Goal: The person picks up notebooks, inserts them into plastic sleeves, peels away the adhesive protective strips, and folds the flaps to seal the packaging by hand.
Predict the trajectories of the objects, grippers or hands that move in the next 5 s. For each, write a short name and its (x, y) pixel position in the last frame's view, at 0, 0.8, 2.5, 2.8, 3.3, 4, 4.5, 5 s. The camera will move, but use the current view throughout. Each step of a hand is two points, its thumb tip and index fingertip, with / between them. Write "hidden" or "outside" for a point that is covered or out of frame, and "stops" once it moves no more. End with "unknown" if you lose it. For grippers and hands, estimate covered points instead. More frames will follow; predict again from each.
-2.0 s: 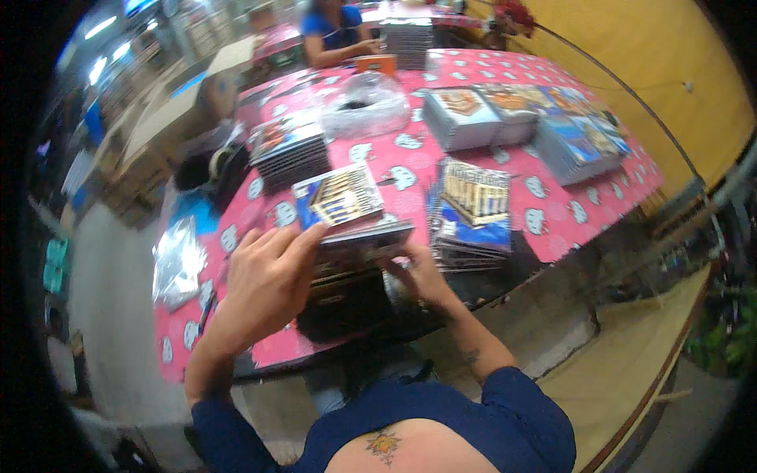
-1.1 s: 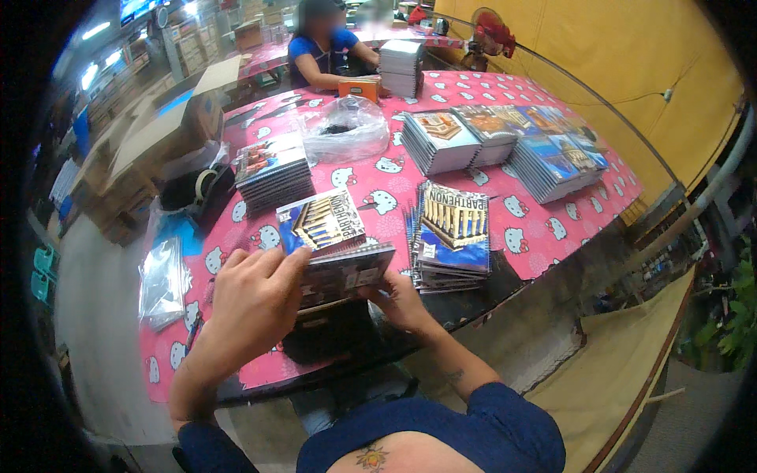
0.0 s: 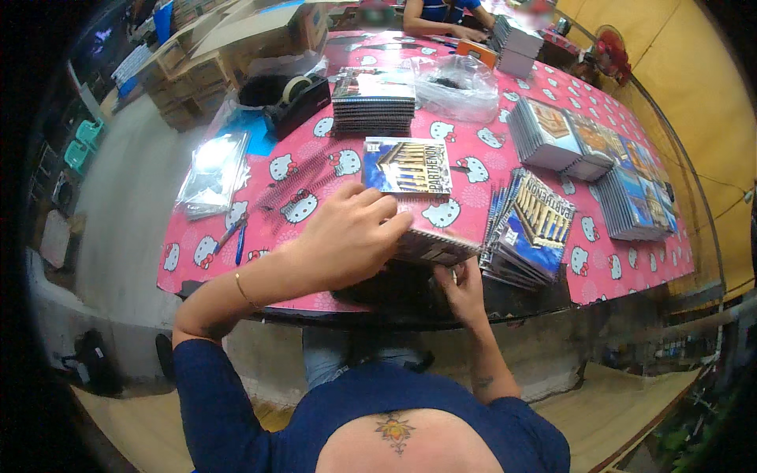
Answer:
Parthenon cover notebook: (423, 244) (399, 249) (388, 245) (384, 243) (386, 240) (387, 242) (379, 239) (378, 238)
thin black spiral coil: hidden (297, 185) (308, 232) (318, 234) (333, 227) (359, 228) (366, 226) (368, 224)
left hand: (393, 243)/(404, 215) (320, 173)/(312, 172) (363, 253)/(329, 202) (369, 272)/(342, 229) (376, 272)/(364, 222) (380, 256)/(364, 206) (389, 259)/(376, 208) (399, 266)/(393, 214)
right hand: (436, 268)/(450, 239) (424, 252)/(435, 221) (365, 237)/(362, 229) (384, 241)/(373, 226) (391, 241)/(384, 227) (418, 252)/(430, 214) (412, 247)/(422, 227) (411, 251)/(405, 237)

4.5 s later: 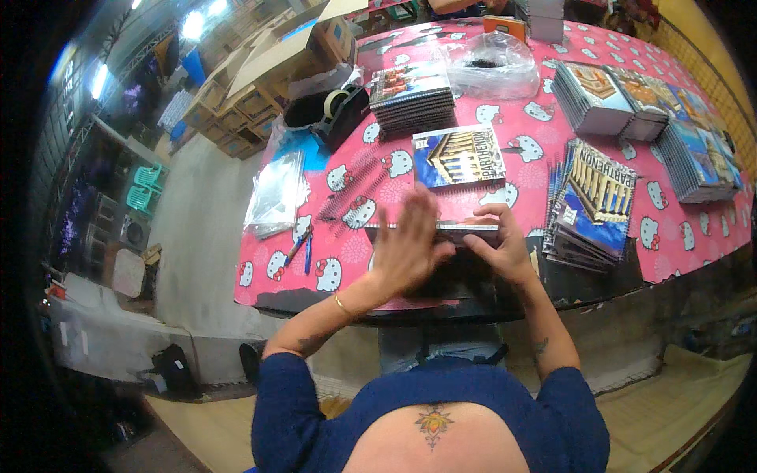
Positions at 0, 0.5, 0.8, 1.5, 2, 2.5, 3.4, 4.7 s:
Parthenon cover notebook: (440, 235) (440, 235) (421, 239) (433, 241) (467, 228) (595, 197) stops
Parthenon cover notebook: (458, 156) (458, 156) (458, 156) (458, 156) (458, 156) (458, 156) (456, 151) (466, 212)
left hand: (447, 255)/(427, 206) (458, 261)/(443, 210) (465, 266)/(454, 214) (464, 234)/(461, 228) (461, 234)/(476, 213) (440, 190)/(446, 175) (442, 179)/(445, 169) (411, 198)/(419, 183)
right hand: (466, 241)/(474, 219) (467, 245)/(459, 231) (464, 246)/(457, 230) (486, 234)/(480, 226) (498, 235)/(493, 218) (564, 237)/(580, 205) (499, 188)/(509, 170) (489, 243)/(491, 227)

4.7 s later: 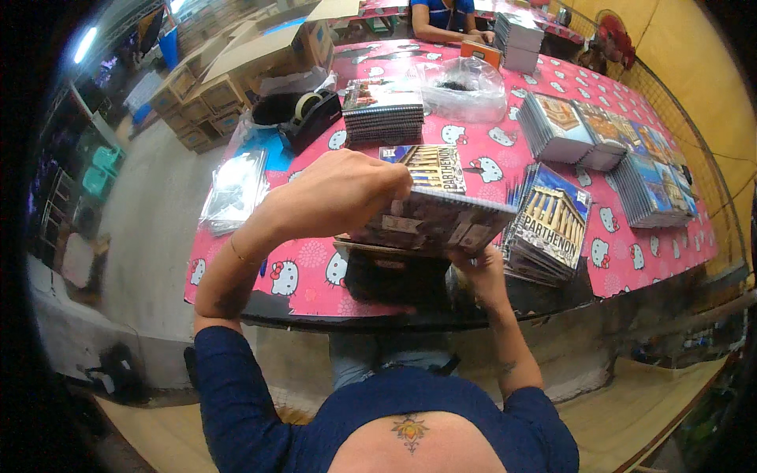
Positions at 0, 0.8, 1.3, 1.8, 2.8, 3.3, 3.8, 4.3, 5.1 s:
Parthenon cover notebook: (432, 221) (416, 250) (405, 250) (402, 246) (400, 247) (398, 248) (409, 247) (410, 247) (403, 246)
thin black spiral coil: hidden hidden (312, 194) (314, 246) (328, 236) (345, 232) (345, 236) (367, 239) (366, 240)
left hand: (386, 202)/(395, 189) (349, 226)/(347, 213) (333, 187)/(328, 175) (345, 243)/(345, 237) (366, 244)/(359, 216) (394, 284)/(370, 243) (397, 276)/(381, 231) (410, 294)/(403, 247) (419, 290)/(420, 243)
right hand: (450, 252)/(452, 238) (448, 256)/(459, 233) (374, 247)/(372, 226) (367, 236)/(370, 231) (374, 238)/(375, 230) (410, 240)/(399, 225) (415, 243)/(407, 231) (436, 249)/(441, 207) (442, 253)/(443, 237)

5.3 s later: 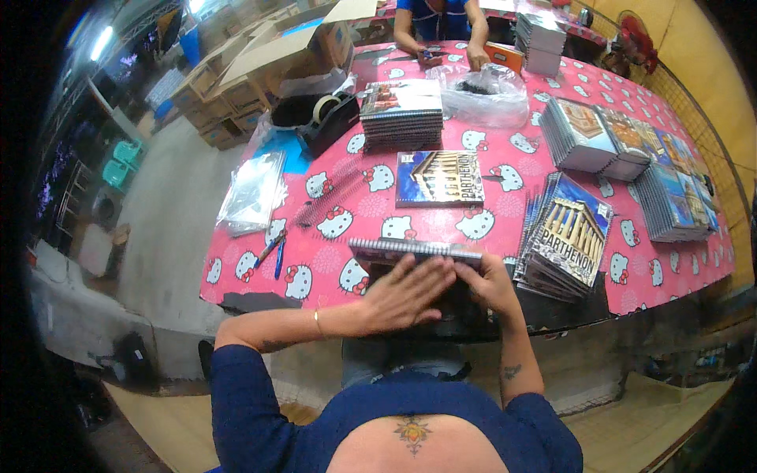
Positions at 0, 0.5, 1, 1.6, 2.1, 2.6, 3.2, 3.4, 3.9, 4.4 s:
Parthenon cover notebook: (416, 258) (410, 255) (408, 255) (430, 254) (589, 211) (581, 223) stops
thin black spiral coil: (405, 247) (405, 246) (402, 246) (408, 250) (591, 209) hidden hidden hidden hidden hidden
left hand: (439, 306)/(446, 259) (448, 303)/(453, 253) (457, 296)/(455, 246) (443, 271)/(447, 256) (439, 160)/(441, 152) (427, 207)/(433, 191) (429, 187)/(432, 182) (427, 183)/(428, 178) (425, 183)/(425, 179) (424, 201)/(429, 194)
right hand: (456, 268)/(451, 252) (451, 269)/(444, 256) (452, 270)/(447, 253) (468, 256)/(470, 250) (594, 246)/(602, 225) (583, 250)/(601, 237) (471, 221)/(485, 200) (470, 228)/(482, 211) (477, 199)/(484, 190) (484, 205)/(493, 192)

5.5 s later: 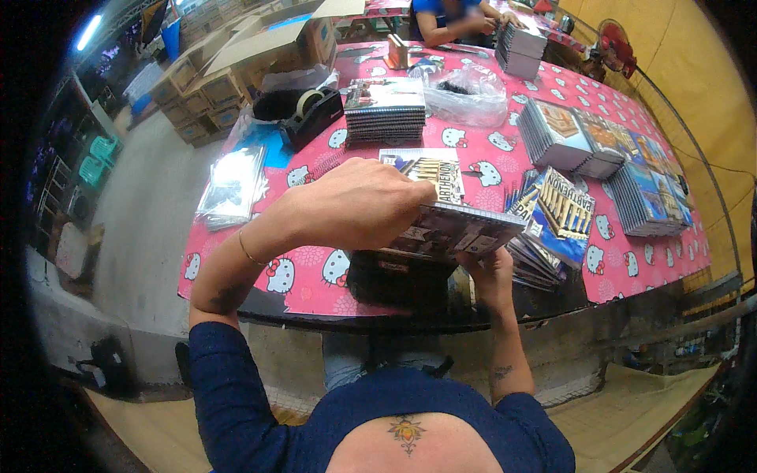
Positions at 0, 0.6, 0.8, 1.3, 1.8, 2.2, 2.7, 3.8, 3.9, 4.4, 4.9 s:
Parthenon cover notebook: (444, 229) (392, 251) (421, 247) (408, 235) (410, 248) (410, 249) (419, 247) (418, 245) (418, 250) (414, 251) (405, 246)
thin black spiral coil: hidden hidden hidden (315, 180) (318, 244) (322, 239) (344, 237) (349, 230) (348, 234) (357, 236) (390, 236)
left hand: (406, 216)/(414, 202) (361, 241)/(335, 211) (357, 245)/(350, 222) (334, 168)/(330, 156) (346, 247)/(345, 232) (353, 240)/(348, 226) (394, 271)/(365, 226) (421, 284)/(409, 235) (426, 277)/(413, 228) (426, 252)/(413, 201) (437, 269)/(430, 217)
right hand: (457, 257)/(462, 238) (428, 260)/(449, 229) (446, 256)/(460, 236) (385, 229)/(385, 203) (377, 241)/(377, 231) (378, 241)/(376, 233) (393, 241)/(387, 228) (419, 248)/(412, 223) (432, 252)/(428, 216) (442, 252)/(457, 227) (442, 259)/(438, 246)

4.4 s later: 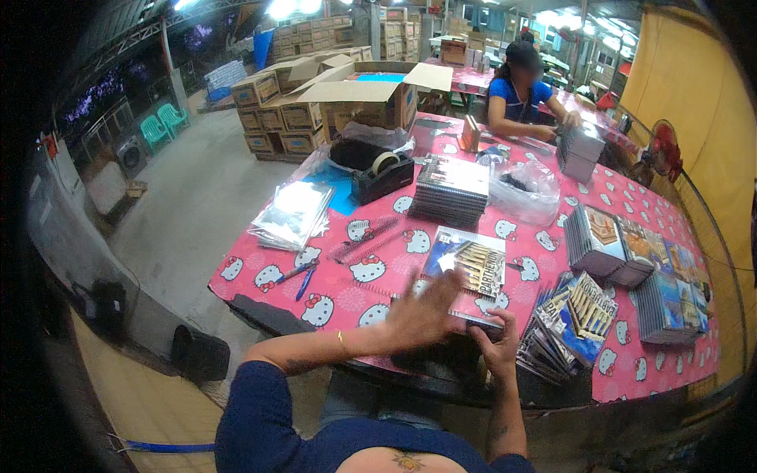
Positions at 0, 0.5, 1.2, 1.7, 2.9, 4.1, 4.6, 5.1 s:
Parthenon cover notebook: (447, 324) (439, 318) (426, 313) (441, 315) (584, 309) stops
Parthenon cover notebook: (466, 263) (466, 263) (466, 263) (466, 263) (466, 263) (470, 248) (474, 247) (487, 303)
thin black spiral coil: (402, 298) (431, 306) (430, 303) (434, 304) hidden hidden hidden hidden
left hand: (458, 327)/(459, 280) (464, 345)/(470, 298) (458, 369)/(472, 325) (465, 328)/(471, 316) (451, 286)/(464, 269) (459, 256)/(457, 253) (467, 263)/(466, 254) (472, 279)/(493, 273)
right hand: (472, 330)/(491, 311) (470, 337)/(469, 325) (464, 331)/(463, 318) (483, 329)/(480, 320) (557, 334)/(573, 317) (498, 272)/(505, 268) (504, 256)/(507, 247) (494, 336)/(504, 322)

